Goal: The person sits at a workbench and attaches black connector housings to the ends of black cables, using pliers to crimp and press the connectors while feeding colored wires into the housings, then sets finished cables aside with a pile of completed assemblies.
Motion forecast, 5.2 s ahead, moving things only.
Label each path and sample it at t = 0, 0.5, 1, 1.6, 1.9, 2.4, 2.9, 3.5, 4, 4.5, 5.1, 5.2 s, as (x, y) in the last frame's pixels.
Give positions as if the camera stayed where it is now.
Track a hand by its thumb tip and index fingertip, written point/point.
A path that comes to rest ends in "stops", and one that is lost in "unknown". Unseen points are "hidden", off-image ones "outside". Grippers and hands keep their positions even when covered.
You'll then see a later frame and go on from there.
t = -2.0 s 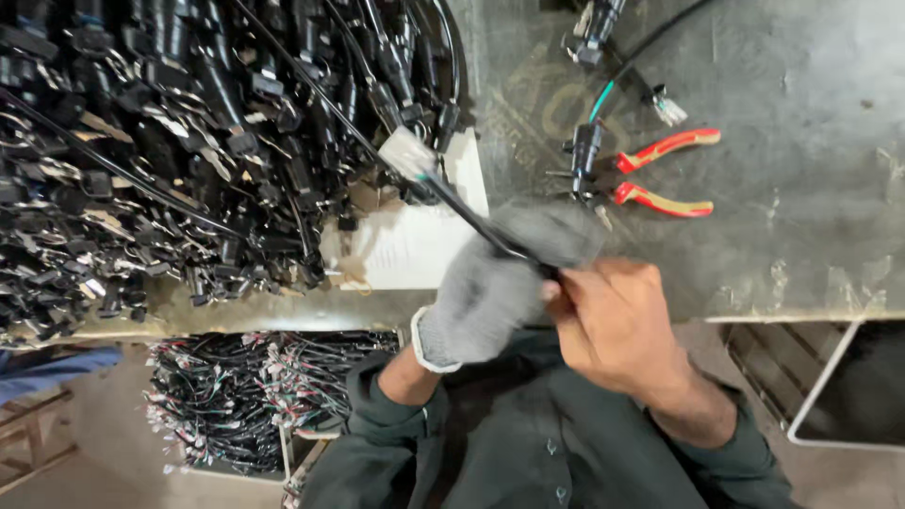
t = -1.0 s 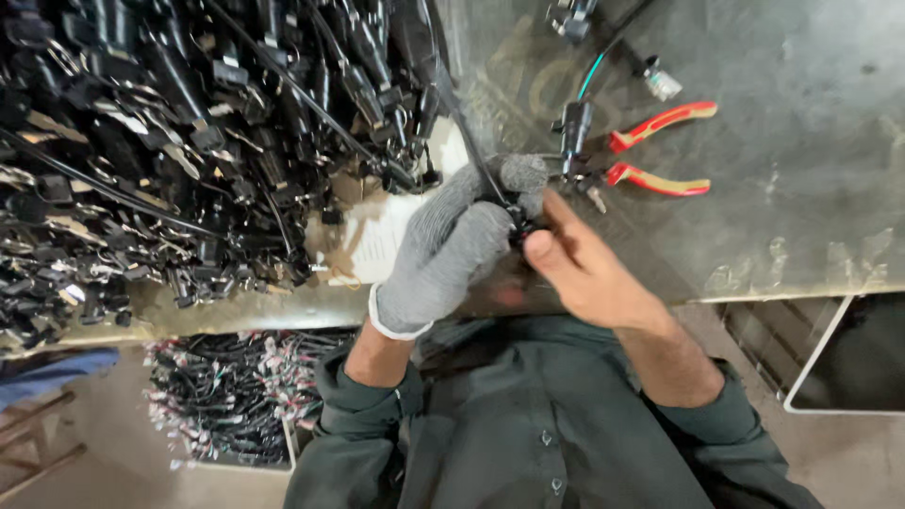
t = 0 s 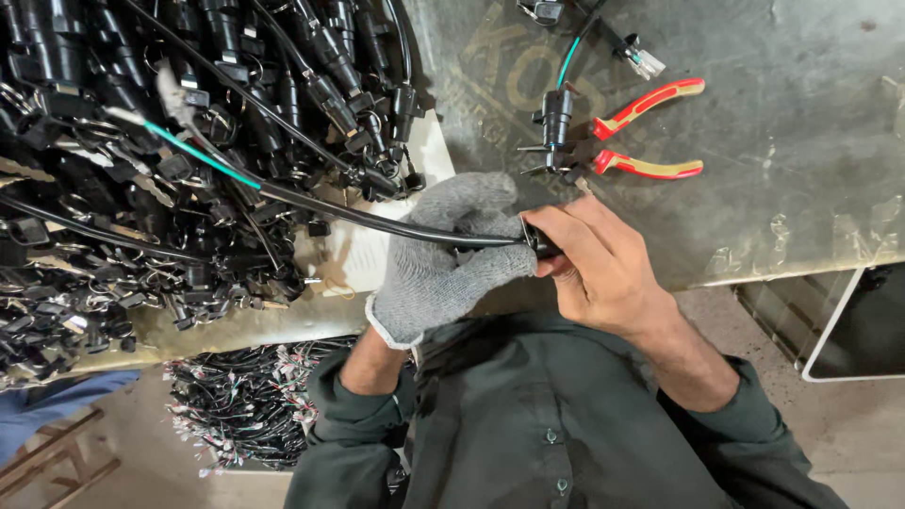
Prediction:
red and yellow pliers: (615, 146) (615, 146) (615, 146) (608, 154) (697, 132) (570, 241) (569, 228) (565, 244) (584, 248) (559, 260) (568, 253) (578, 272)
black key switch with cable: (523, 240) (539, 239) (533, 258) (474, 192) (491, 217) (521, 276) (522, 256) (534, 267) (539, 250) (544, 305) (529, 248) (543, 284)
left hand: (518, 255)/(492, 183) (537, 266)/(548, 212) (531, 291)/(538, 269) (462, 209)/(493, 182) (493, 243)/(508, 195) (550, 319)/(542, 205) (545, 299)/(524, 191) (557, 304)/(532, 207) (534, 266)/(521, 194) (548, 347)/(570, 245) (545, 278)/(528, 190) (555, 313)/(552, 216)
right hand: (548, 247)/(537, 214) (539, 251)/(519, 218) (535, 293)/(506, 276) (586, 192)/(632, 129) (668, 165)/(714, 137) (557, 228)/(561, 197) (545, 243)/(557, 210) (550, 251)/(563, 227) (578, 240)/(592, 222) (525, 264)/(555, 244) (549, 247)/(574, 225) (539, 242)/(569, 226)

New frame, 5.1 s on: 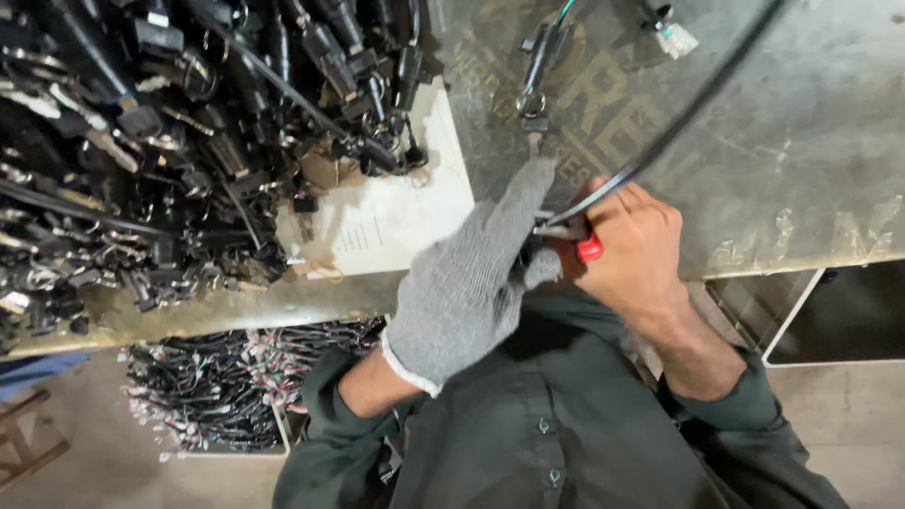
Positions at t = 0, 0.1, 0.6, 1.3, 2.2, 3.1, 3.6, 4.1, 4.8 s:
red and yellow pliers: (581, 240) (596, 262) (591, 235) (641, 131) stops
black key switch with cable: (539, 233) (557, 273) (552, 235) hidden hidden hidden hidden hidden hidden
black key switch with cable: (546, 45) (546, 45) (546, 45) (546, 45) (497, 229) (650, 382) (504, 222) (546, 209) (561, 179)
left hand: (553, 266)/(543, 171) (567, 303)/(571, 201) (559, 276)/(550, 178) (107, 214)/outside (501, 242)/(517, 204) (630, 399)/(650, 356) (500, 223)/(527, 216) (532, 226)/(502, 172) (544, 235)/(519, 162)
right hand: (549, 232)/(579, 210) (541, 227)/(576, 211) (563, 226)/(586, 212) (510, 70)/(584, 47) (504, 291)/(483, 314) outside/(870, 451) (618, 174)/(599, 91) (561, 220)/(553, 180) (568, 198)/(541, 178)

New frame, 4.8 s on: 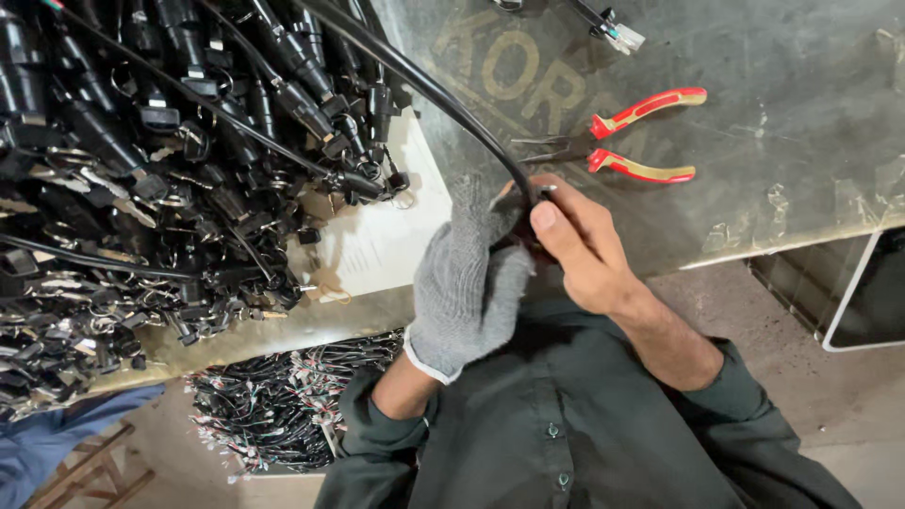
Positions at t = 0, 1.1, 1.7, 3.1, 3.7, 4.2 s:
red and yellow pliers: (611, 144) (611, 144) (596, 158) (558, 232) (557, 238) (571, 259)
black key switch with cable: (534, 202) (521, 239) (507, 219) (509, 253) (512, 240) (534, 286)
left hand: (517, 262)/(478, 197) (521, 247)/(528, 233) (487, 245)/(503, 214) (517, 262)/(486, 200) (516, 266)/(493, 187) (537, 325)/(536, 234)
right hand: (544, 220)/(519, 201) (534, 249)/(519, 209) (573, 183)/(615, 125) (535, 224)/(558, 206) (529, 235)/(563, 214) (502, 237)/(539, 223)

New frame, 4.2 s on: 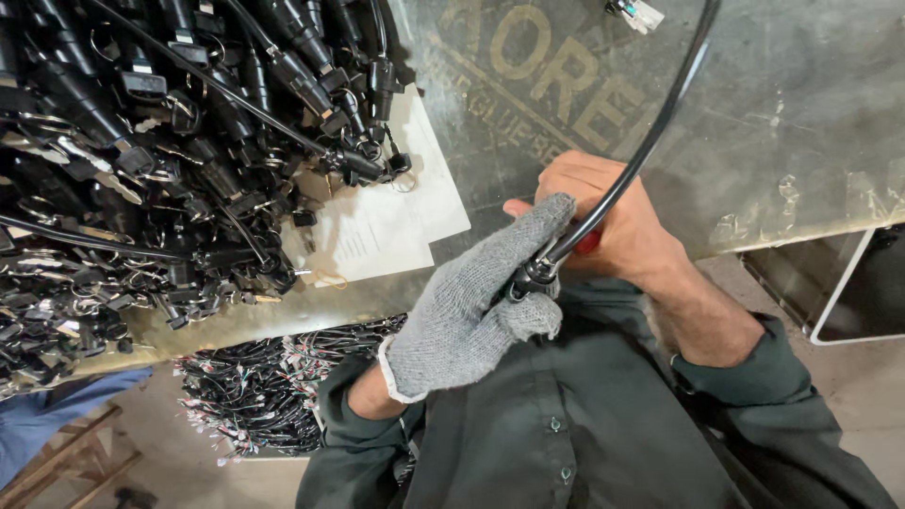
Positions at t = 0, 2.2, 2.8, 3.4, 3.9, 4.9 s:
red and yellow pliers: (583, 243) (619, 94) stops
black key switch with cable: hidden outside (558, 215) (456, 175) (695, 290) (522, 151)
left hand: (545, 312)/(548, 217) (487, 164)/(437, 70) (522, 221)/(541, 212) (391, 175)/(441, 152) (638, 332)/(663, 302) (511, 180)/(485, 114)
right hand: (508, 221)/(548, 207) outside (612, 119)/(559, 133) (474, 217)/(491, 195) unknown

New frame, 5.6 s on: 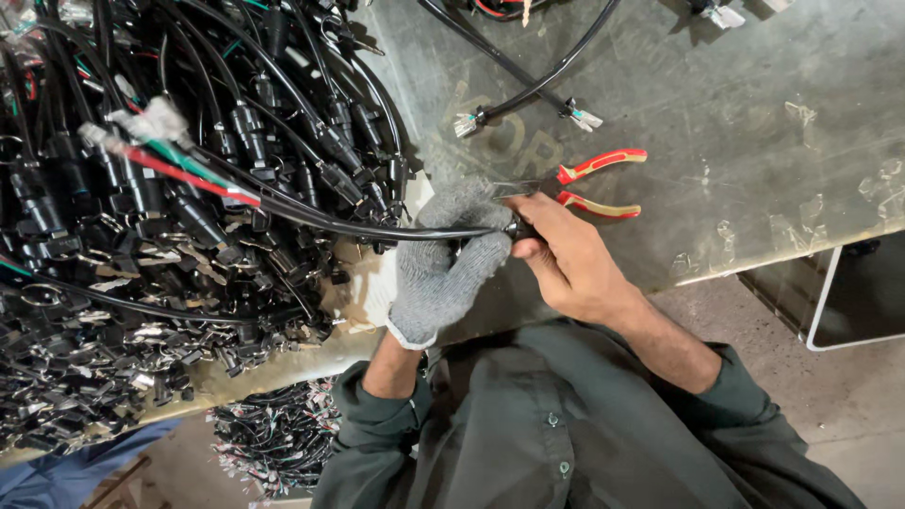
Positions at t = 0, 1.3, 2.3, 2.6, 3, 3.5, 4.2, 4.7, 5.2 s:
black key switch with cable: (509, 229) (508, 228) (522, 242) (510, 271) (524, 264) (522, 199) (507, 237) (508, 251) (506, 240)
left hand: (499, 250)/(478, 194) (499, 236)/(481, 202) (510, 257)/(525, 217) (506, 296)/(514, 270) (519, 277)/(531, 258) (520, 222)/(522, 175) (482, 240)/(502, 216) (496, 247)/(511, 212) (495, 240)/(502, 229)
right hand: (514, 245)/(514, 206) (517, 245)/(512, 209) (524, 254)/(507, 241) (516, 278)/(523, 277) (536, 278)/(518, 284) (546, 220)/(545, 195) (512, 222)/(523, 216) (513, 268)/(517, 257) (507, 259)/(513, 244)

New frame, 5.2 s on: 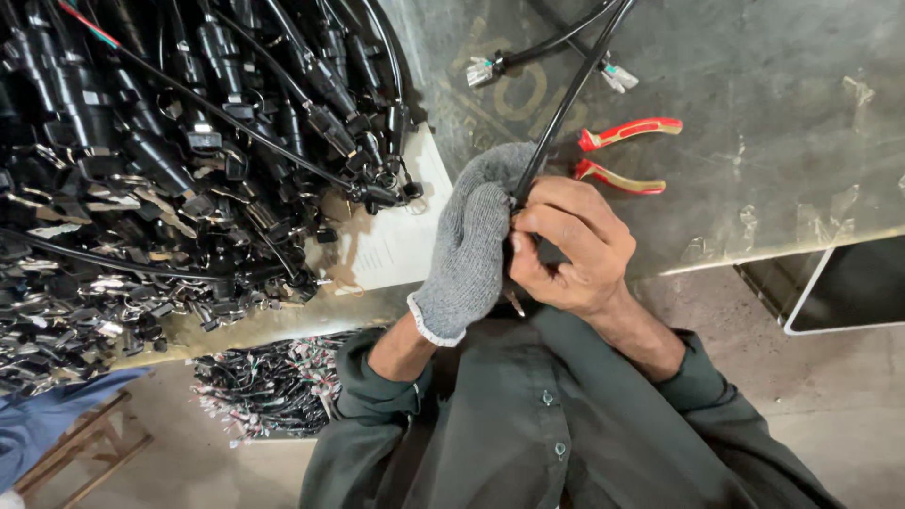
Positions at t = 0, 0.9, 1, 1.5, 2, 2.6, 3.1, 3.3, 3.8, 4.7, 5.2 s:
red and yellow pliers: (597, 154) (597, 154) (588, 166) (581, 212) (580, 207) (581, 208) (586, 223) (590, 231) (585, 226) (590, 232) (566, 155)
black key switch with cable: (516, 206) (513, 198) (508, 193) (506, 240) (506, 247) (504, 241) (514, 237) (515, 232) (513, 224) (536, 243) (397, 223)
left hand: (502, 205)/(510, 193) (500, 199)/(502, 159) (497, 191)/(498, 154) (484, 221)/(481, 165) (477, 246)/(477, 192) (537, 281)/(519, 179) (532, 255)/(502, 186) (498, 254)/(500, 195) (528, 263)/(508, 184) (553, 273)/(544, 182) (393, 265)/(384, 227)
right hand: (516, 228)/(526, 213) (541, 210)/(580, 150) (557, 197)/(603, 139) (563, 207)/(545, 164) (549, 193)/(552, 176) (536, 210)/(555, 184) (547, 223)/(562, 197) (555, 235)/(573, 214) (541, 230)/(558, 208) (538, 214)/(560, 195) (520, 177)/(558, 134)

